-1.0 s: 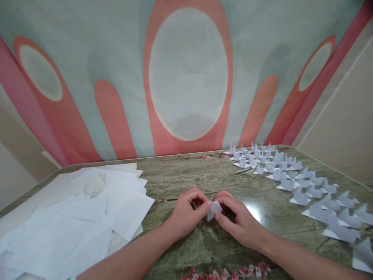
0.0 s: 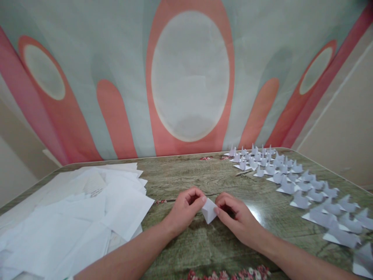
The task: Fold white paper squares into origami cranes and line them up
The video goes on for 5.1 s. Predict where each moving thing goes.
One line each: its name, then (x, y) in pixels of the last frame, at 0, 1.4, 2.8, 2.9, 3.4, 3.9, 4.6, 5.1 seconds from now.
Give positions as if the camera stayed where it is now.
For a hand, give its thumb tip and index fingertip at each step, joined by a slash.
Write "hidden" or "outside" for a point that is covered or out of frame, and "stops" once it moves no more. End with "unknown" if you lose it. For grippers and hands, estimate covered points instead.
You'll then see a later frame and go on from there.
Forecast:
folded white origami paper: (209, 210) (214, 202) (211, 198) (211, 198) (212, 198) stops
left hand: (208, 198)/(205, 204) (209, 198)/(207, 195) (208, 196)/(210, 192) (208, 196)/(210, 192) (208, 196)/(210, 192) (214, 211)/(217, 196) (215, 212)/(215, 194) (216, 211)/(213, 190)
right hand: (217, 209)/(219, 216) (222, 197)/(223, 207) (221, 198)/(214, 190) (221, 197)/(214, 191) (221, 198)/(215, 192) (221, 204)/(214, 197) (221, 201)/(218, 200) (222, 200)/(218, 199)

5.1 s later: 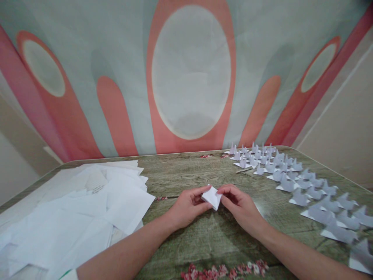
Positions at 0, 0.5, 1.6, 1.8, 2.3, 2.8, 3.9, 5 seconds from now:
folded white origami paper: (212, 198) (212, 197) (215, 208) (214, 210) (210, 213) stops
left hand: (215, 207)/(213, 188) (215, 208)/(212, 186) (214, 217)/(215, 206) (207, 215)/(212, 206) (202, 211)/(212, 204) (206, 210)/(212, 204) (206, 210)/(213, 203) (213, 208)/(216, 202)
right hand: (221, 196)/(218, 196) (221, 195)/(218, 195) (219, 206)/(216, 202) (219, 209)/(214, 205) (225, 209)/(211, 203) (217, 207)/(210, 208) (212, 209)/(211, 206) (214, 206)/(212, 205)

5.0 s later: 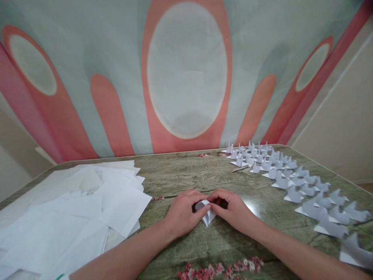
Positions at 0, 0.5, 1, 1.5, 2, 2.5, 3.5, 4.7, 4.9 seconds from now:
left hand: (209, 208)/(213, 201) (209, 206)/(215, 201) (206, 209)/(213, 207) (206, 214)/(211, 209) (212, 218)/(211, 209) (211, 217)/(210, 212) (215, 230)/(212, 215) (205, 233)/(210, 212) (203, 225)/(207, 209)
right hand: (210, 205)/(209, 205) (209, 205)/(210, 206) (212, 206)/(211, 208) (214, 208)/(210, 208) (214, 209)/(210, 208) (215, 212)/(214, 214) (219, 211)/(211, 211) (217, 223)/(210, 220) (214, 220)/(208, 219)

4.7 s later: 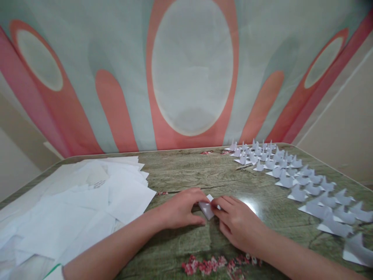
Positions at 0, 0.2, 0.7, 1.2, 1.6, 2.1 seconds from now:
left hand: (209, 227)/(213, 207) (207, 220)/(211, 205) (207, 213)/(209, 203) (205, 207)/(209, 200) (201, 201)/(209, 196) (207, 207)/(212, 199)
right hand: (220, 218)/(213, 215) (217, 215)/(211, 214) (217, 213)/(208, 207) (215, 202)/(208, 200) stops

